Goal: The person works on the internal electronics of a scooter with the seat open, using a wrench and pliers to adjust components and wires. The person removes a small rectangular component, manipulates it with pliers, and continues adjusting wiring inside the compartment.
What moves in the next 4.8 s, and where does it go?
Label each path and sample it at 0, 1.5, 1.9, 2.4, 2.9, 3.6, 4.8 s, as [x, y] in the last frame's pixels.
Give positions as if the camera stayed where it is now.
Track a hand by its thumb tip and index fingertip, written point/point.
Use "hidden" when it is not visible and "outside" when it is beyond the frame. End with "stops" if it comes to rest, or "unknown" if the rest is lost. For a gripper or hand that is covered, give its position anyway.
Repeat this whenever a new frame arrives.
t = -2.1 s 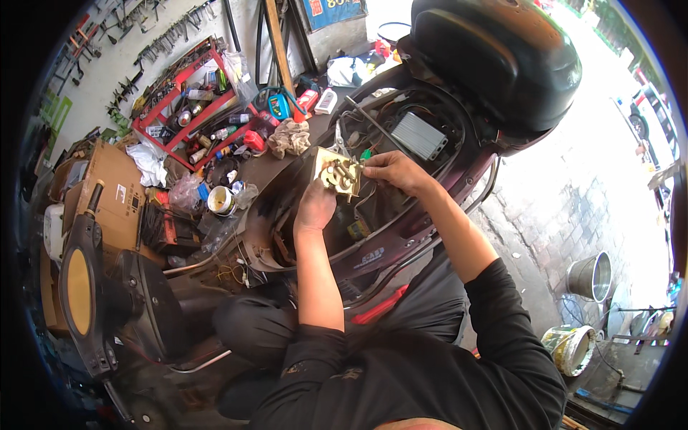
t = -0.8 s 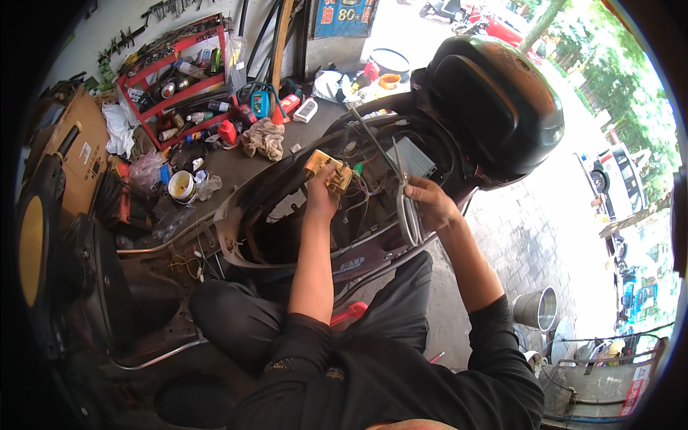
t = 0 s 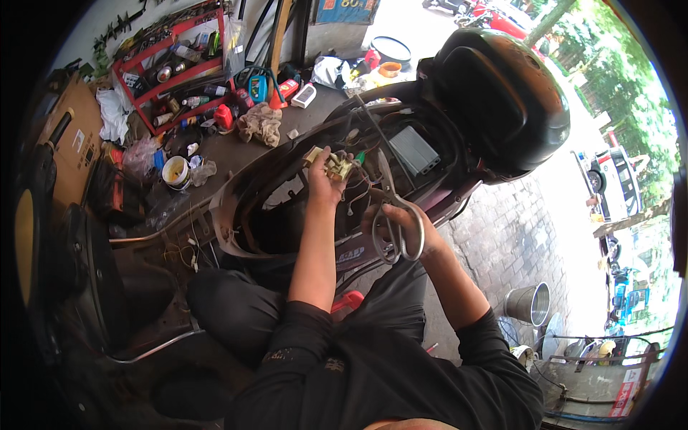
brass-colored metal seat latch: [331, 164] [336, 158] [352, 161] [345, 171] [329, 181] [317, 183] [333, 193]
large metal scissors: [393, 213] [382, 206] [387, 204] [371, 201] [364, 192] [410, 200] [198, 258]
left hand: [325, 148]/[332, 150] [361, 156]/[339, 142] [311, 167]/[341, 136] [315, 146]/[334, 152] [300, 160]/[315, 166] [296, 159]/[311, 164] [311, 182]/[322, 182]
right hand: [390, 200]/[373, 190] [370, 210]/[382, 209] [376, 207]/[387, 208] [364, 217]/[383, 206] [363, 205]/[382, 193] [398, 199]/[409, 185] [202, 285]/[203, 277]

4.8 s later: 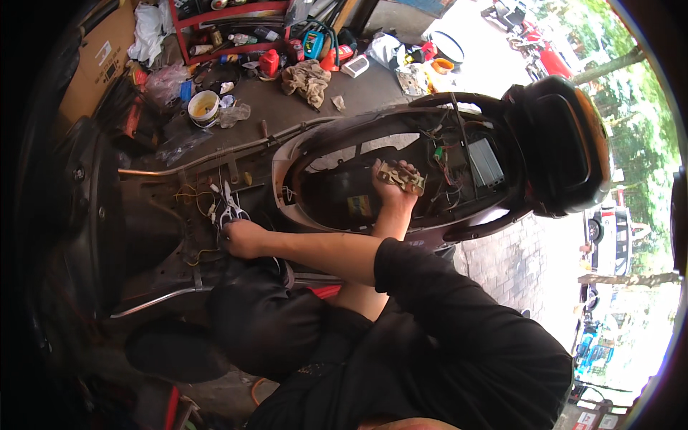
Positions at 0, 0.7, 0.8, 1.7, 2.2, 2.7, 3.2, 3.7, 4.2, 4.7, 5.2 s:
brass-colored metal seat latch: [400, 177] [405, 163] [405, 152] [408, 137] [411, 139] [413, 143] [413, 138] [398, 122] [414, 126] stops
thin dark latch cable: hidden hidden hidden [420, 137] [421, 142] [423, 143] [429, 137] [438, 120] [423, 133] stops
left hand: [378, 160]/[394, 163] [399, 131]/[417, 133] [408, 125]/[420, 129] [391, 99]/[420, 115] [398, 104]/[422, 114] [407, 109]/[426, 117] [393, 102]/[429, 115] [365, 91]/[408, 94] [399, 106]/[417, 96] stops
right hand: [227, 244]/[228, 234] [429, 173]/[424, 160] [429, 168]/[427, 156] [420, 142]/[421, 133] [421, 145]/[421, 137] [421, 143]/[424, 136] [428, 139]/[429, 132] [440, 121]/[434, 116] [421, 136]/[426, 130] stops

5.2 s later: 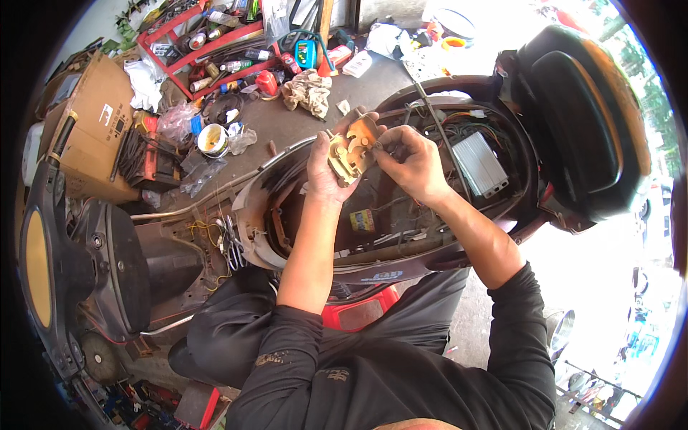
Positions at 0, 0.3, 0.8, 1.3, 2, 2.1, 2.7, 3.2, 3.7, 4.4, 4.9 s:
brass-colored metal seat latch: [353, 150] [352, 151] [357, 146] [360, 133] [359, 132] [361, 133] stops
thin dark latch cable: [380, 149] [381, 149] [384, 145] [390, 138] [387, 140] [385, 143] [392, 137] [396, 131] [394, 133] stops
left hand: [316, 133]/[363, 109] [315, 131]/[363, 110] [303, 122]/[361, 110] [361, 158]/[361, 112] [360, 160]/[359, 112] [361, 162]/[360, 113] [351, 158]/[364, 114] [356, 162]/[364, 110] [357, 163]/[363, 110] [356, 162]/[362, 111] [379, 162]/[368, 115]
right hand: [378, 156]/[384, 145] [379, 151]/[385, 141] [381, 149]/[388, 140] [385, 141]/[391, 133] [386, 144]/[390, 135] [384, 145]/[387, 137] [386, 141]/[392, 134] [391, 136]/[396, 127] [391, 141]/[394, 131] [389, 143]/[392, 133] [393, 138]/[395, 131]

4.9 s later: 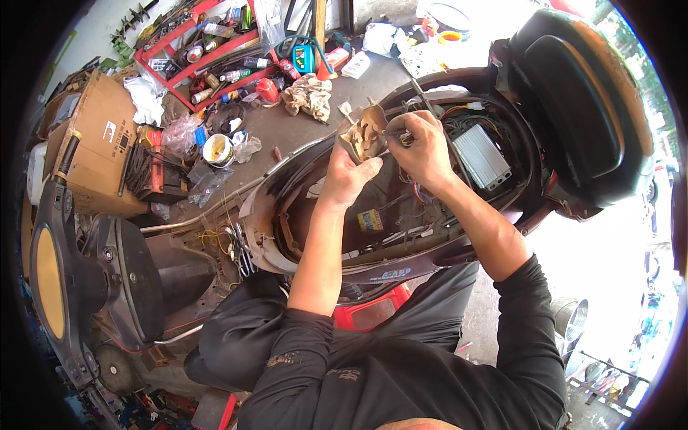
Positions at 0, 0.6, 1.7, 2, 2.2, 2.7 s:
left hand: [379, 162]/[365, 115] [380, 160]/[364, 114] [381, 148]/[364, 120] stops

